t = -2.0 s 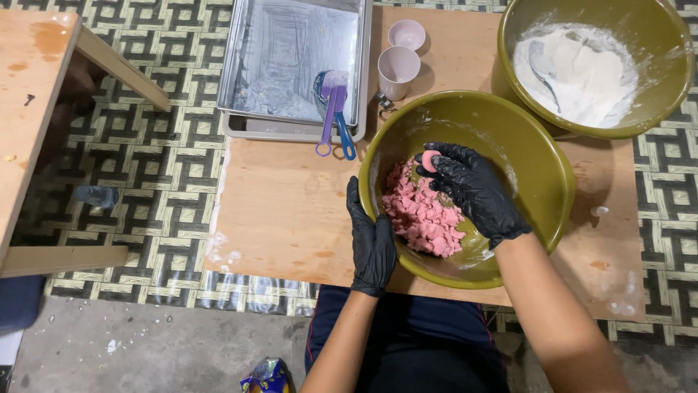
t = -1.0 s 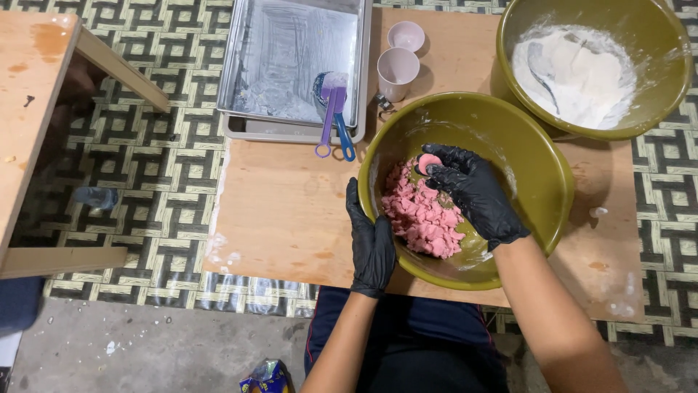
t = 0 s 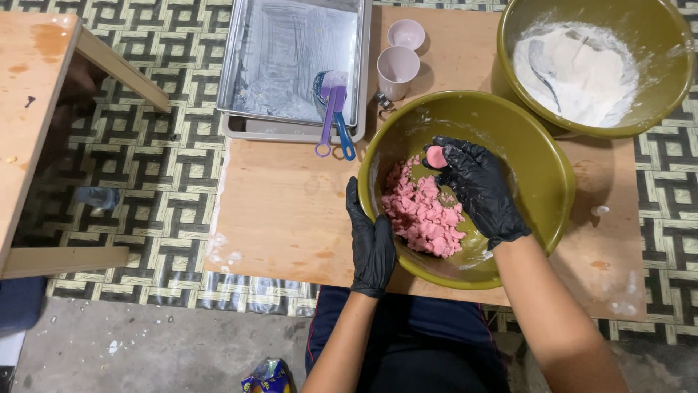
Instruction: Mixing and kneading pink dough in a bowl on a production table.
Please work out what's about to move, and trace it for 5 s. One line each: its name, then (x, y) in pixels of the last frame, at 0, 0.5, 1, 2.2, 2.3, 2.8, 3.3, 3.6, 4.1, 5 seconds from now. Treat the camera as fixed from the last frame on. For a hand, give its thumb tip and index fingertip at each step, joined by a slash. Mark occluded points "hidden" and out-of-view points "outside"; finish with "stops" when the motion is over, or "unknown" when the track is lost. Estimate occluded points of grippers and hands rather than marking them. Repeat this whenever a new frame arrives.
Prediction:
right hand: (442, 148)/(440, 139) (445, 148)/(446, 138) (443, 154)/(444, 135) (431, 159)/(432, 150) (432, 159)/(435, 145) (438, 158)/(440, 144) (442, 151)/(442, 142) (444, 150)/(444, 145) (437, 155)/(441, 135) (442, 156)/(447, 142)

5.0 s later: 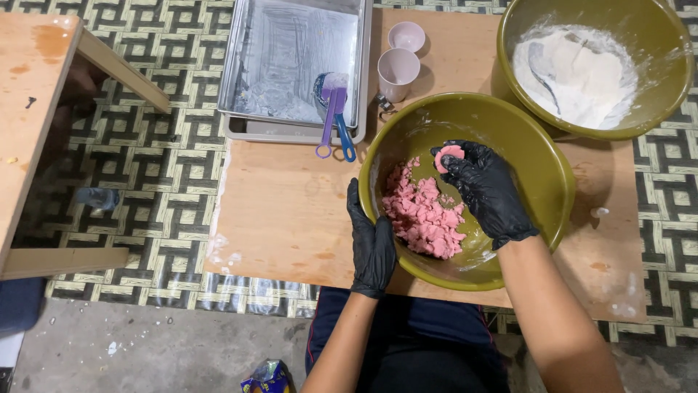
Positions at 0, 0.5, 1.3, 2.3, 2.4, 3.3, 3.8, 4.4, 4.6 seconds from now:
left hand: (383, 200)/(352, 170) (381, 202)/(350, 171) (378, 220)/(351, 182) (379, 207)/(351, 172) stops
right hand: (443, 159)/(448, 144) (444, 156)/(452, 139) (447, 156)/(441, 146) (457, 144)/(453, 128) (462, 143)/(454, 131) (463, 146)/(459, 134) (462, 143)/(458, 133) (461, 143)/(456, 120) (456, 144)/(454, 121)

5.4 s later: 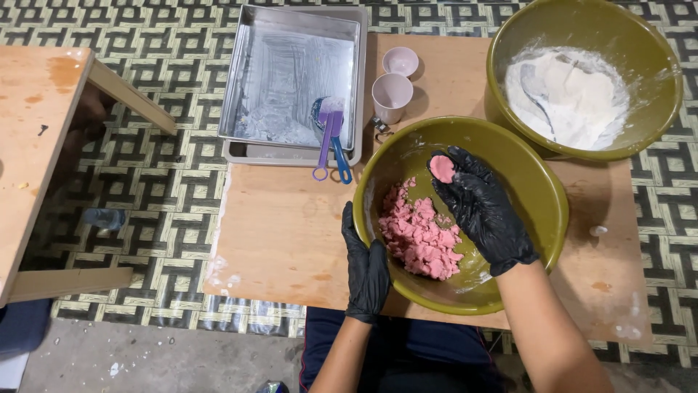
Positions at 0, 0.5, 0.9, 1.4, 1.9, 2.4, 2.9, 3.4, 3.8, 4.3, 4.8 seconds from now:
small piece of pink dough: (442, 168) (444, 162) (442, 164) (428, 177) (430, 182) (429, 184) (429, 182) (429, 185) (421, 180) (435, 179) (439, 180)
left hand: (374, 230)/(346, 198) (373, 242)/(347, 207) (373, 245)/(347, 208) (378, 223)/(345, 197) (375, 227)/(347, 196) (376, 237)/(348, 203) (381, 224)/(349, 206) (373, 246)/(346, 205) (385, 236)/(347, 207) (377, 228)/(347, 196) (379, 224)/(348, 195)
right hand: (452, 177)/(453, 149) (454, 175)/(442, 154) (451, 173)/(445, 152) (439, 181)/(434, 165) (445, 172)/(437, 166) (438, 175)/(435, 166) (433, 176)/(434, 168) (428, 184)/(424, 175) (428, 183)/(422, 170) (442, 171)/(440, 161) (433, 181)/(435, 165)

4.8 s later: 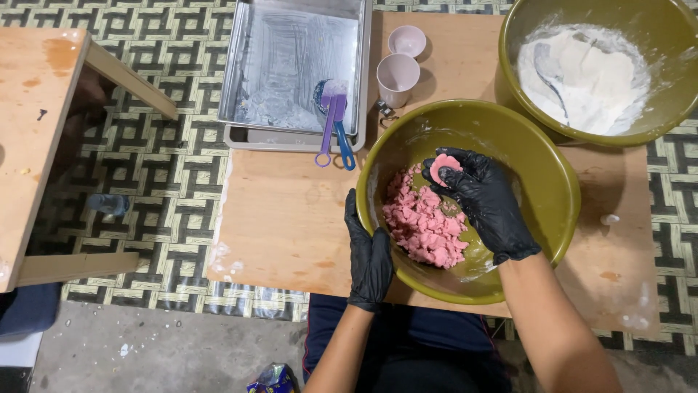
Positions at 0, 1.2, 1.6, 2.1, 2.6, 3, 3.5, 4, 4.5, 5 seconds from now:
left hand: (380, 213)/(349, 183) (381, 215)/(351, 185) (378, 215)/(330, 183) (404, 161)/(387, 132) (396, 164)/(382, 137) stops
right hand: (438, 169)/(440, 152) (457, 158)/(448, 155) (445, 164)/(441, 141) (457, 154)/(453, 136) (463, 156)/(455, 147) (464, 154)/(455, 145) (471, 147)/(455, 138) (473, 151)/(455, 143) (461, 155)/(456, 146) (460, 159)/(456, 149)

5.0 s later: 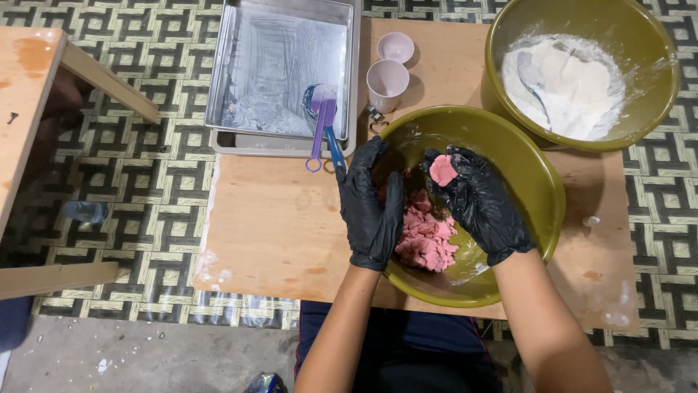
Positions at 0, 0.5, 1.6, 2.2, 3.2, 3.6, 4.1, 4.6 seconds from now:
small piece of pink dough: (442, 170) (449, 171) (455, 165) (447, 153) (445, 160) (441, 167) (430, 176) (413, 210)
left hand: (392, 169)/(376, 142) (393, 170)/(376, 142) (391, 170)/(374, 144) (390, 172)/(375, 145) (390, 171)/(375, 144) (391, 172)/(375, 145) (377, 176)/(357, 144) (345, 247)/(329, 224)
right hand: (455, 163)/(450, 153) (455, 161)/(451, 146) (450, 162)/(454, 145) (458, 168)/(456, 140) (461, 165)/(452, 147) (449, 169)/(445, 151) (433, 186)/(429, 157) (405, 215)/(408, 201)

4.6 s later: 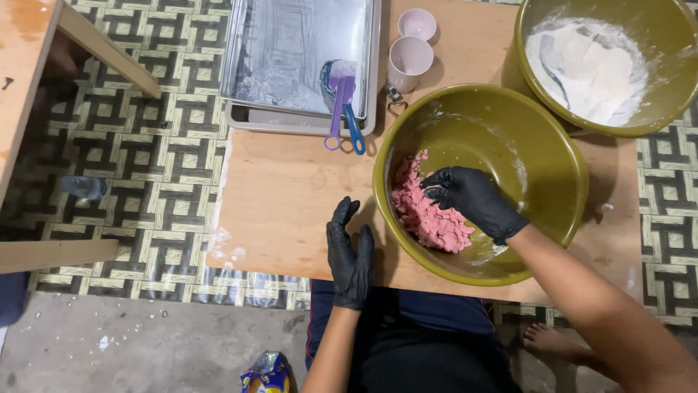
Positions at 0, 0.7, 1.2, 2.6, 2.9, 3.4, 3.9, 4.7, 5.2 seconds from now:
small piece of pink dough: (431, 191) (443, 184) (477, 174) hidden (440, 152) (497, 185) (526, 179) (516, 163) hidden
right hand: (423, 196)/(425, 182) (448, 196)/(433, 169) (477, 147)/(459, 161) (413, 171)/(409, 163) (446, 144)/(441, 142) (506, 155)/(484, 155) (549, 146)/(540, 150) (522, 150)/(500, 147) (537, 143)/(521, 179)

